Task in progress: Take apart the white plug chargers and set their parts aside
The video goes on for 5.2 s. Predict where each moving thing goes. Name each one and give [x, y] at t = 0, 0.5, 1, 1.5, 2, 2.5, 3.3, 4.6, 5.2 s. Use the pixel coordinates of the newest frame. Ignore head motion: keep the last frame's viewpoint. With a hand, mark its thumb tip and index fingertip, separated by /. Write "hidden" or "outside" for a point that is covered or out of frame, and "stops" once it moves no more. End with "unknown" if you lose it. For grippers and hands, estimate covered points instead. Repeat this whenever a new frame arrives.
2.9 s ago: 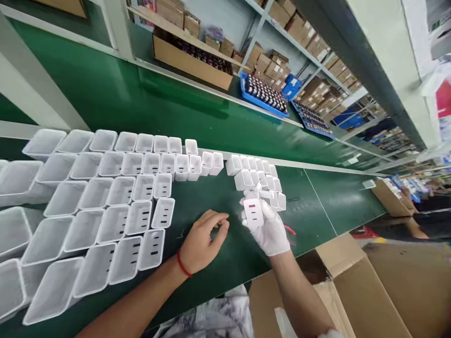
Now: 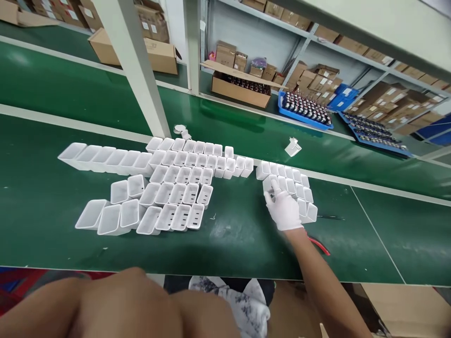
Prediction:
white charger shell: [270, 186] [265, 206] [256, 222] [260, 229] [259, 225] [250, 208] [253, 212] stops
circuit board with white plug cap: [182, 131] [182, 131] [182, 131] [202, 127] [217, 126] [272, 181] [262, 210] stops
right hand: [280, 194]/[284, 182] [285, 225]/[270, 213] [280, 208]/[278, 194] [221, 133]/[234, 136] [236, 142]/[241, 134] [287, 206]/[291, 180] [277, 220]/[274, 213] stops

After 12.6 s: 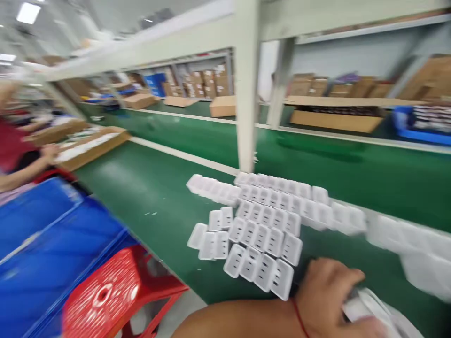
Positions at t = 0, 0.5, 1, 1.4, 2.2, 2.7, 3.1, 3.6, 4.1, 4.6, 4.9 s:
white charger shell: [361, 310] [329, 280] [326, 285] [378, 298] [399, 279] [394, 213] [392, 179] stops
circuit board with white plug cap: hidden [324, 285] [321, 292] [425, 290] [392, 299] [387, 213] [385, 172] stops
circuit board with white plug cap: [246, 152] [246, 152] [246, 152] [246, 152] [246, 152] [246, 152] [313, 175] outside [371, 297] [342, 305] [329, 299]
left hand: [400, 336]/[372, 274] [368, 291]/[378, 296] [371, 297]/[378, 305] [365, 283]/[370, 289] [371, 306]/[380, 323] [366, 321]/[369, 322] [374, 324]/[366, 323] [382, 321]/[390, 327] outside outside outside/[422, 331]

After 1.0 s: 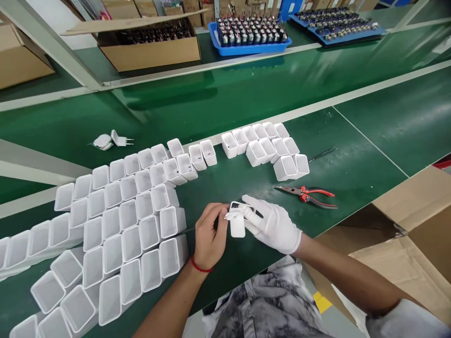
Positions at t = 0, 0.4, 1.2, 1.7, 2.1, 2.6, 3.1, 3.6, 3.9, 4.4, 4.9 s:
white charger shell: [240, 212] [261, 193] [265, 172] [250, 131] [240, 105] stops
circuit board with white plug cap: [237, 222] [272, 170] [265, 188] [245, 134] [233, 101] stops
white charger shell: [285, 168] [285, 168] [285, 168] [285, 168] [285, 168] [285, 168] [285, 168] [263, 212] [259, 218] [260, 222] [260, 223]
circuit board with white plug cap: [109, 141] [109, 141] [109, 141] [109, 141] [201, 132] [270, 93] [270, 188] [261, 206] [255, 210] [274, 222] [279, 228]
left hand: [236, 213]/[243, 212] [227, 209]/[237, 206] [239, 218]/[247, 223] [250, 222]/[249, 223] [259, 214]/[255, 219] [247, 221]/[252, 218] [302, 191]/[301, 174] [276, 225]/[277, 215] [271, 233]/[264, 204] [274, 234]/[269, 209] [274, 234]/[269, 208]
right hand: [255, 221]/[250, 207] [283, 198]/[271, 195] [262, 185]/[260, 173] unknown

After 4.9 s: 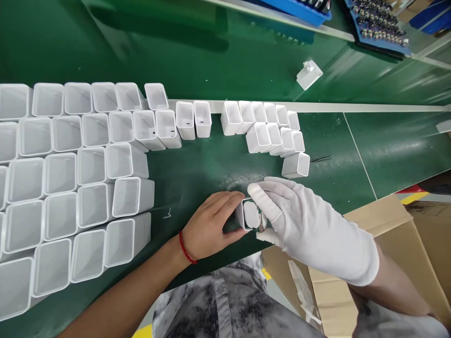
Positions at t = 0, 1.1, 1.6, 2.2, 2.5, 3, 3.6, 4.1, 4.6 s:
white charger shell: [245, 215] [245, 217] [229, 202] [234, 206] [233, 211] [235, 205] [234, 206] [239, 205] [252, 192]
circuit board with white plug cap: [252, 214] [252, 206] [235, 193] [227, 195] [227, 203] [229, 198] [230, 195] [240, 196] [253, 166]
left hand: [257, 228]/[259, 201] [255, 225]/[254, 199] [247, 217]/[240, 191] [241, 210]/[246, 193] [241, 214]/[247, 195] [235, 212]/[242, 185] [233, 207]/[239, 184] [241, 208]/[239, 190] [233, 206]/[241, 193]
right hand: [276, 220]/[263, 192] [272, 231]/[272, 197] [249, 217]/[237, 204] [245, 219]/[229, 200] [245, 220]/[229, 204] [243, 218]/[231, 194] [245, 211]/[229, 196] [244, 217]/[244, 198] [279, 190]/[261, 196]

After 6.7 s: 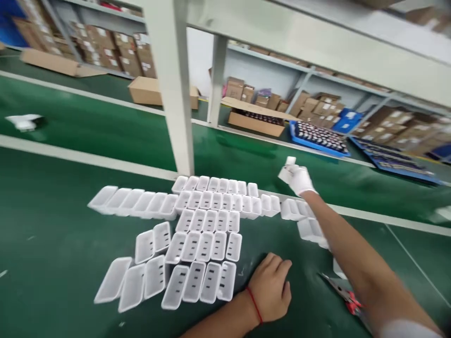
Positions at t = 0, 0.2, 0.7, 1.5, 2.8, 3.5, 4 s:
white charger shell: [288, 175] [284, 177] [352, 190] stops
circuit board with white plug cap: [290, 163] [289, 168] [357, 181] stops
red-handled pliers: [350, 300] [350, 300] [350, 300] [342, 276] [324, 280] [336, 291] [408, 293]
left hand: [300, 291]/[306, 269] [297, 288]/[307, 269] [301, 283]/[308, 277] [305, 284]/[307, 279] stops
right hand: [297, 174]/[299, 171] [294, 176]/[297, 174] [421, 268]/[409, 266] [358, 298]/[348, 268] [320, 281]/[317, 271] [344, 296]/[336, 271] [419, 302]/[435, 314]

